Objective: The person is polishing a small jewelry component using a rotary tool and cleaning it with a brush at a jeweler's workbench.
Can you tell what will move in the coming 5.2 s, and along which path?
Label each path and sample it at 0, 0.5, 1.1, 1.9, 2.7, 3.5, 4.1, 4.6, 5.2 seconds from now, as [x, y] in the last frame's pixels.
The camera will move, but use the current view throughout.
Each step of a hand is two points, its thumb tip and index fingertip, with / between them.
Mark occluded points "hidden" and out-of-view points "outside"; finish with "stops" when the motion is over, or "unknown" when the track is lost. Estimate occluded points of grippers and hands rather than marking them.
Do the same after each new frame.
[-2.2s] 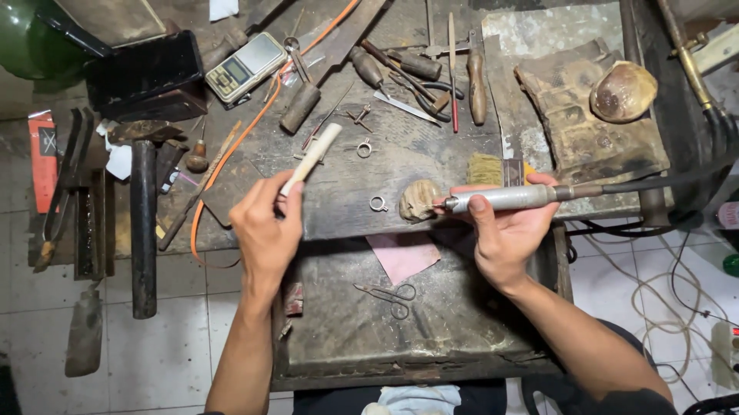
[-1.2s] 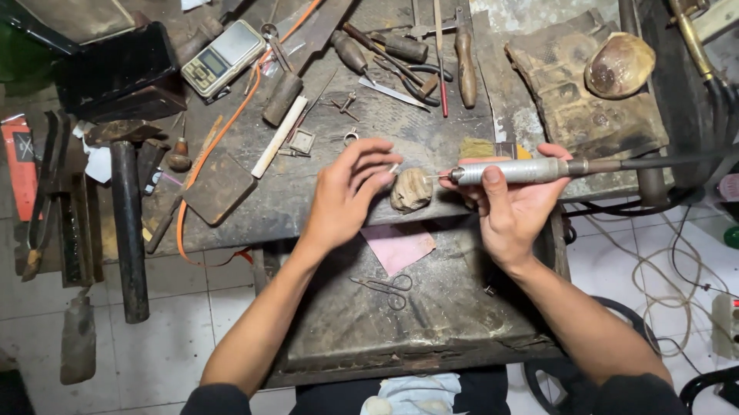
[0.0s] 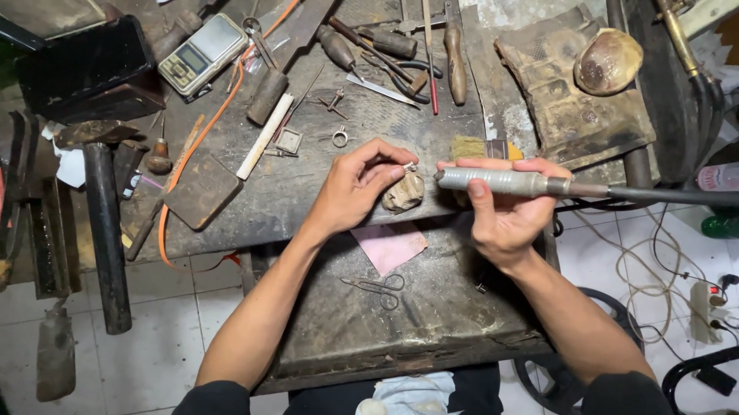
left hand: [404, 170]/[409, 158] [406, 172]/[408, 165] [405, 173]/[405, 166] [401, 164]/[404, 142] [406, 172]/[408, 164] [409, 174]/[406, 166] stops
right hand: [470, 180]/[513, 172] [467, 177]/[511, 168] [457, 175]/[503, 167] [481, 173]/[527, 158] [472, 165]/[521, 156] [468, 165]/[509, 159] [437, 162]/[464, 154] [439, 164]/[458, 156] [435, 163]/[455, 156]

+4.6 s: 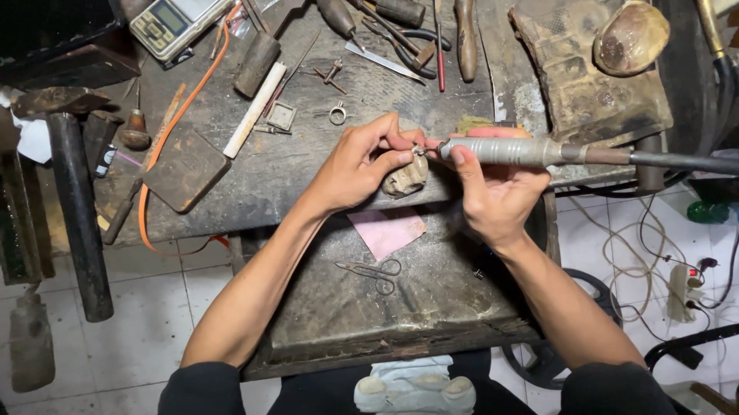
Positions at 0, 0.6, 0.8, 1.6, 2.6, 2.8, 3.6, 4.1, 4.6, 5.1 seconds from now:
silver rotary tool handpiece: [508, 151] [506, 153] [516, 158] [503, 165] [501, 164] [500, 163] [509, 157] [504, 162] [496, 164] [530, 164]
right hand: [448, 145]/[469, 137] [445, 145]/[466, 136] [457, 144]/[475, 138] [449, 149]/[470, 144] [447, 156]/[469, 143] [446, 155]/[467, 143] [459, 145]/[474, 140] [449, 153]/[469, 143] [440, 157]/[461, 142] [475, 144]/[491, 135]

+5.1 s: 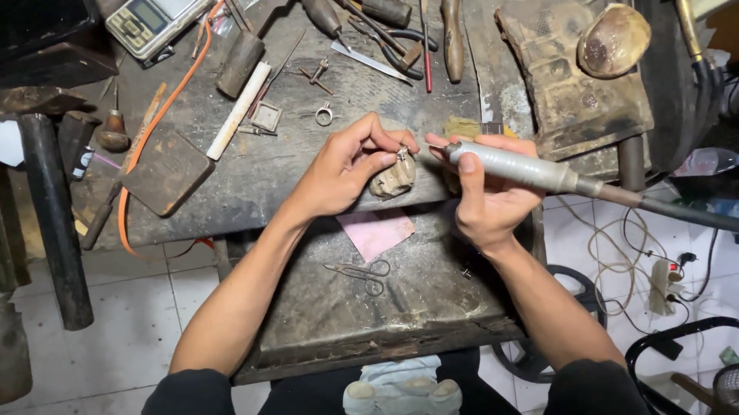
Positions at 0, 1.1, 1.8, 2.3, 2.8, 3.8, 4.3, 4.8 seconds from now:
silver rotary tool handpiece: [515, 167] [502, 150] [505, 151] [504, 150] [502, 150] [490, 164] [492, 162] [496, 161]
flat white stick: [239, 111] [239, 111] [239, 111] [239, 111] [240, 108] [397, 146] [373, 128] [244, 106]
silver ring: [402, 152] hidden [394, 148] [363, 152] stops
left hand: [401, 156]/[399, 148] [393, 197]/[408, 178] [392, 152]/[390, 144] [364, 155]/[368, 134] [239, 129]/[226, 127] [376, 179]/[379, 180] [351, 165]/[353, 163] [248, 125]/[243, 99]
right hand: [461, 146]/[477, 137] [465, 138]/[476, 127] [466, 139]/[499, 120] [462, 140]/[499, 122] [464, 140]/[497, 122] [449, 171]/[475, 144] [454, 166]/[477, 144] [456, 159]/[485, 136]

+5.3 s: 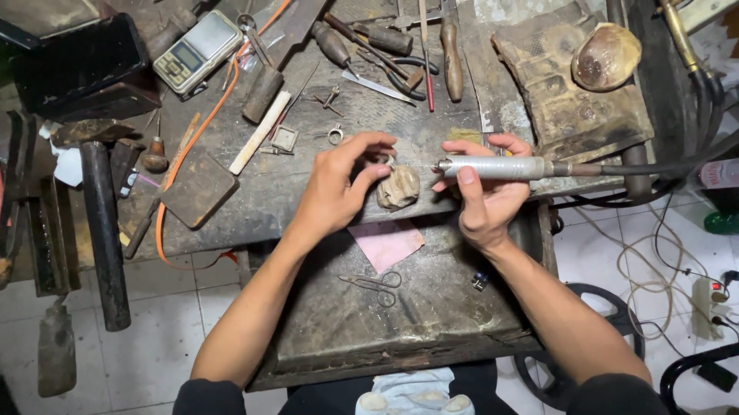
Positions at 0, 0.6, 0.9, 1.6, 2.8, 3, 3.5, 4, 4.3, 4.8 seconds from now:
silver rotary tool handpiece: [499, 168] [500, 162] [501, 163] [485, 168] [483, 168] [484, 169] [484, 166] [481, 166] stops
left hand: [386, 166]/[393, 141] [399, 171]/[399, 160] [398, 170]/[402, 159] [397, 169]/[401, 161] [394, 170]/[391, 168] stops
right hand: [464, 167]/[493, 142] [468, 157]/[495, 137] [476, 161]/[488, 142] [450, 163]/[460, 149] [441, 161]/[458, 153] [441, 161]/[456, 153] [441, 159]/[455, 152] [435, 160]/[452, 153] [429, 162]/[447, 156] [426, 165]/[444, 155]

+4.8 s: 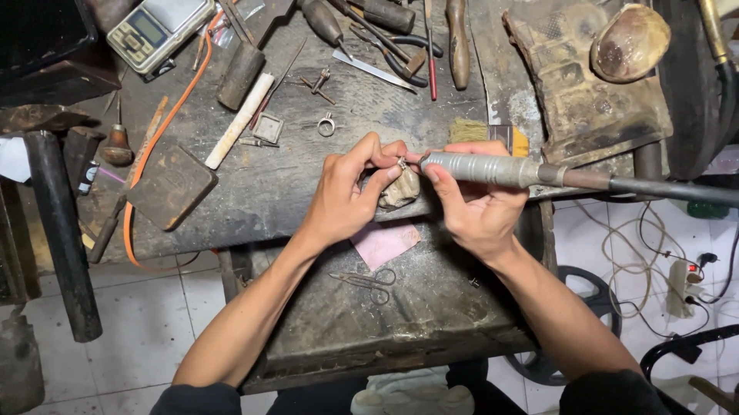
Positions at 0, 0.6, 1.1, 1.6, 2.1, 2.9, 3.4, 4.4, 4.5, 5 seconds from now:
silver rotary tool handpiece: [487, 169] [487, 170] [519, 153] [504, 156] [496, 157] [490, 160] [498, 164] [484, 165] stops
right hand: [431, 164]/[451, 153] [430, 165]/[452, 153] [465, 152]/[518, 123] [459, 149]/[472, 139] [442, 150]/[459, 141] [428, 160]/[453, 148] [442, 151]/[459, 149] [426, 161]/[449, 151] stops

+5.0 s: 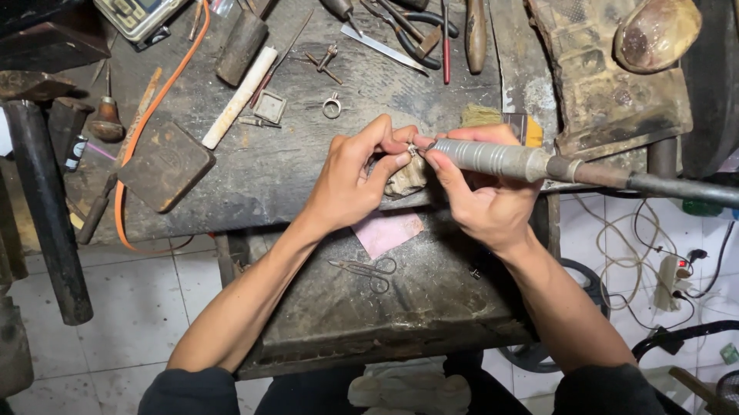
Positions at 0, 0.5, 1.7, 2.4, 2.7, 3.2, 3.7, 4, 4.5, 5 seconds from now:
silver rotary tool handpiece: [498, 159] [510, 158] [501, 156] [542, 183] [542, 186] [543, 183] [526, 193] [523, 202] [506, 219] [511, 215]
flat white stick: [240, 97] [240, 97] [240, 97] [240, 97] [240, 97] [240, 97] [241, 96] [247, 100] [404, 177] [282, 112]
silver ring: [412, 150] [411, 149] [411, 151] [406, 150] [389, 148] [362, 185] [353, 184] stops
left hand: [408, 156]/[401, 155] [410, 155]/[400, 152] [411, 155]/[401, 152] [401, 157]/[398, 143] [391, 159]/[378, 142] [351, 201]/[364, 181] [242, 140]/[225, 120] [247, 139]/[242, 129] [378, 224]/[385, 215] [276, 150]/[274, 139]
right hand: [436, 152]/[458, 140] [448, 147]/[469, 140] [436, 149]/[458, 137] [483, 165]/[499, 152] [490, 167]/[505, 155] [497, 169]/[514, 156] [472, 179]/[495, 165] [464, 191]/[488, 177] [451, 216]/[473, 199] [452, 210]/[475, 192]

